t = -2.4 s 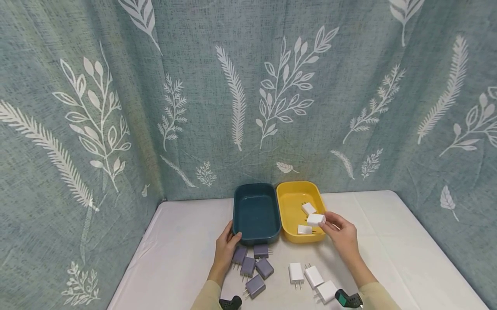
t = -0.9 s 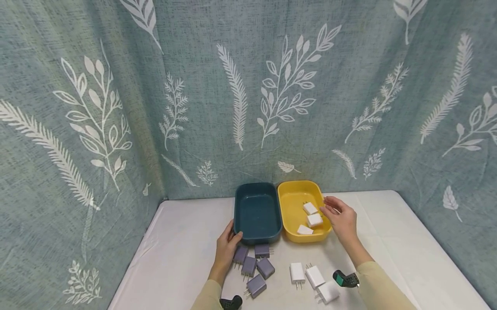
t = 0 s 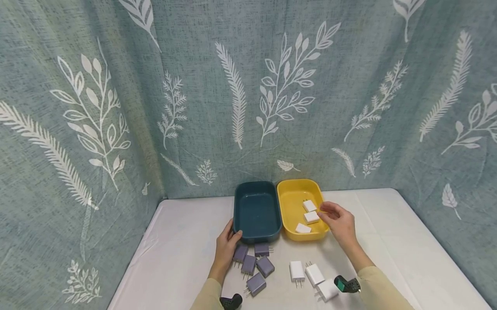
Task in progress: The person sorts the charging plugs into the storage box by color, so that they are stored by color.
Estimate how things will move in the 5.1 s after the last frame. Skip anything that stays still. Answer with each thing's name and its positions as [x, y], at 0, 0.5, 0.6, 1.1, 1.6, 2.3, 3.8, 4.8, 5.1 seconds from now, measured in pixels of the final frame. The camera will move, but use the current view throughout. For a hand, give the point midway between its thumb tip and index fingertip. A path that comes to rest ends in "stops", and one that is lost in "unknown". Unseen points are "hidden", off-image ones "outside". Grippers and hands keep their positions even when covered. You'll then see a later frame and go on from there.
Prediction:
right hand: [308, 206] [307, 210] [308, 210] [307, 217] [306, 224] [304, 233] [288, 256] stops

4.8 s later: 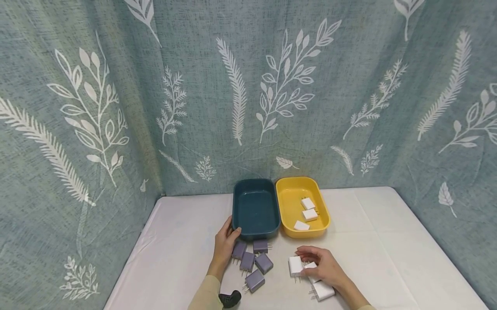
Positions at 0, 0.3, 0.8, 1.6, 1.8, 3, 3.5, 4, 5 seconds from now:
white charging plug: [295, 265] [296, 264] [297, 262] [297, 253] [296, 251] [294, 221] [295, 212] [293, 209] [292, 218]
right hand: [287, 257] [288, 256] [289, 254] [289, 246] [289, 243] [288, 215] [289, 208] [286, 203] [290, 199]

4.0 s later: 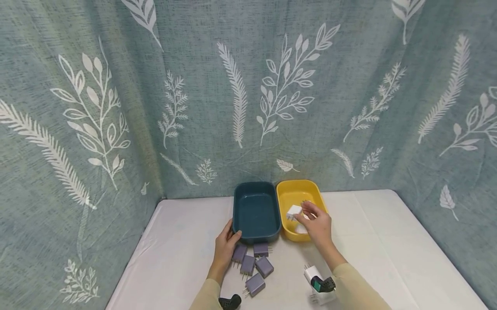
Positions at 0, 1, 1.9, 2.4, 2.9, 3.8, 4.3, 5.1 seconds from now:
right hand: [287, 206] [290, 202] [295, 210] [298, 216] [301, 224] [303, 242] [304, 255] [303, 264]

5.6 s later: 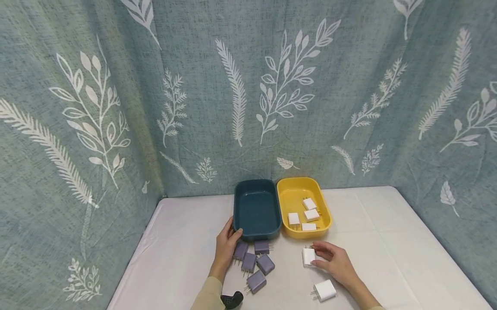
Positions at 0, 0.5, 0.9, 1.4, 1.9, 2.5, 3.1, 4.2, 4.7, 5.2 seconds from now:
white charging plug: [309, 257] [309, 257] [310, 254] [308, 250] [306, 246] [306, 237] [306, 220] [309, 195] [310, 201] [301, 216]
right hand: [300, 250] [301, 251] [302, 249] [301, 245] [299, 240] [299, 231] [299, 215] [302, 190] [303, 187] [304, 193]

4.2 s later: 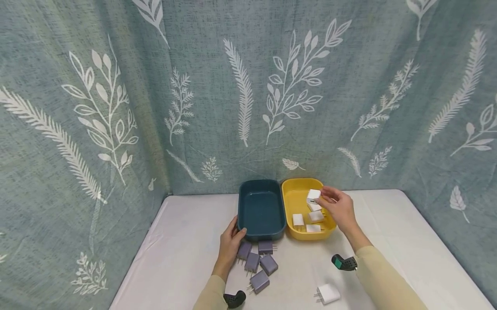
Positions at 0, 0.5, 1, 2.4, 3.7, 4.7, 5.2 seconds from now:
white charging plug: [314, 196] [315, 203] [305, 218] stops
right hand: [307, 191] [308, 188] [309, 195] [313, 214] [315, 243] [314, 264] [314, 271]

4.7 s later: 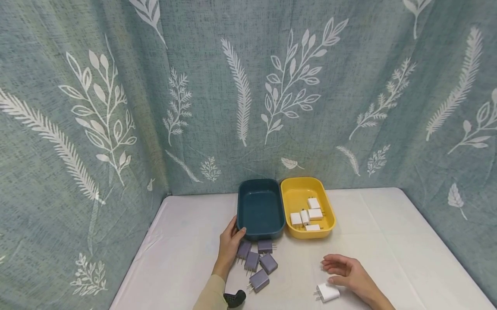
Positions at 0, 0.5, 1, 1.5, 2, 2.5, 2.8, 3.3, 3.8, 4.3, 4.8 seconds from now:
white charging plug: [328, 292] [328, 292] [328, 290] [325, 276] [325, 275] [325, 273] [326, 267] [322, 254] [318, 239] [312, 227] [307, 214]
right hand: [313, 262] [314, 270] [314, 277] [315, 265] [317, 265] [318, 262] [319, 257] [317, 245] [313, 232] [306, 219] [301, 207]

